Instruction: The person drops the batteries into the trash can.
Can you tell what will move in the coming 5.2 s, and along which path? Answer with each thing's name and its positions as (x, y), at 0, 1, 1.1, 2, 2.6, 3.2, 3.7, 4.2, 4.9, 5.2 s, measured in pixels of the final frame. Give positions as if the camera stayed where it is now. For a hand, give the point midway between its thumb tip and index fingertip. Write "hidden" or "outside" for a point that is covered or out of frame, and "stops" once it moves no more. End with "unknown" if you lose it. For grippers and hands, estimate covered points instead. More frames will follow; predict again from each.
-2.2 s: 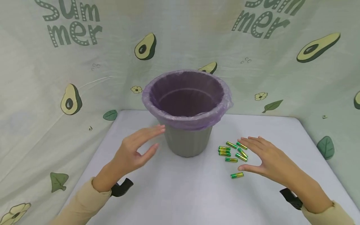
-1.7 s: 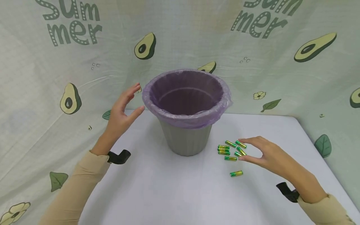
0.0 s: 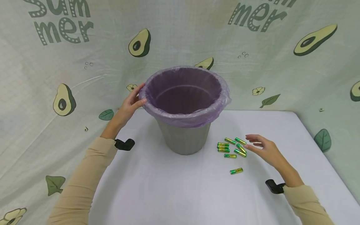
green and gold battery: (240, 153) (239, 154) (239, 155) (239, 156) (242, 155) (245, 146) (245, 135) (245, 121) (238, 100) (225, 97)
right hand: (249, 142) (247, 154) (246, 156) (246, 160) (249, 158) (250, 148) (252, 136) (251, 120) (245, 97) (229, 93)

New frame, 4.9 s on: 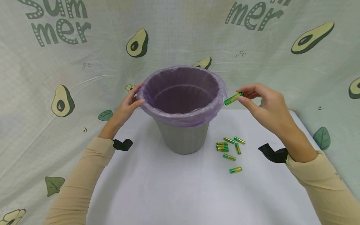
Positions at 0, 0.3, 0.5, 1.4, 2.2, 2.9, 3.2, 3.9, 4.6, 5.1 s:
green and gold battery: (233, 99) (219, 96) (210, 97) hidden hidden hidden hidden hidden hidden hidden
right hand: (242, 95) (226, 92) (215, 93) (203, 106) (229, 101) (240, 127) (241, 140) (241, 165) (240, 170) (241, 172)

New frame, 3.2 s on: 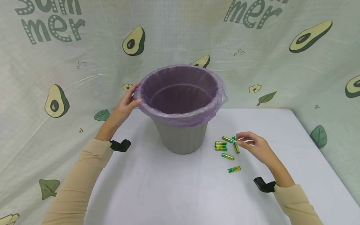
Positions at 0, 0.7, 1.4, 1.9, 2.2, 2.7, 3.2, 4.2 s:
green and gold battery: (234, 169) (234, 169) (234, 168) (233, 168) (232, 166) (233, 154) (238, 139) (228, 107)
right hand: (240, 140) (240, 164) (239, 170) (239, 172) (238, 169) (238, 155) (243, 139) (231, 105)

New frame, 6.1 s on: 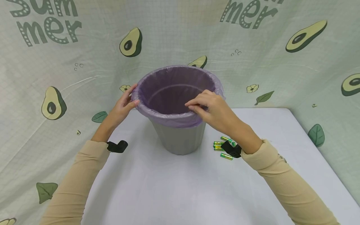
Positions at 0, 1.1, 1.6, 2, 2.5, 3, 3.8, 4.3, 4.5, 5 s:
green and gold battery: (234, 147) (234, 147) (234, 147) (234, 147) (234, 147) (233, 147) (232, 147) (234, 146) (234, 146) (234, 136)
right hand: (190, 108) (236, 111) (245, 126) (243, 136) (239, 147) (236, 150) (237, 150) (239, 148) (239, 146) (238, 137)

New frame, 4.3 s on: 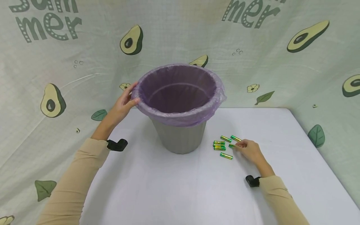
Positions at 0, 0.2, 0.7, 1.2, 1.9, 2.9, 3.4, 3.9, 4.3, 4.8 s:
green and gold battery: (234, 146) (235, 146) (235, 136) (232, 122) (219, 100) (197, 104) hidden hidden hidden hidden
right hand: (239, 148) (239, 146) (239, 137) (237, 122) (225, 98) (199, 105) (202, 105) (227, 102) (239, 117) (245, 128)

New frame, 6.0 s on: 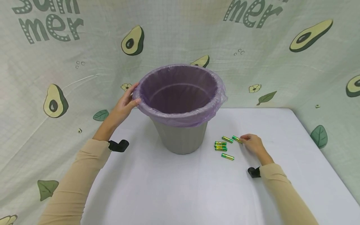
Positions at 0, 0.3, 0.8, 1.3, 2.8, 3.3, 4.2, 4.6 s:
green and gold battery: (237, 139) (237, 139) (237, 140) (237, 138) (233, 110) (220, 94) (205, 103) hidden
right hand: (243, 140) (242, 142) (242, 144) (243, 141) (238, 109) (223, 92) (206, 102) (209, 102)

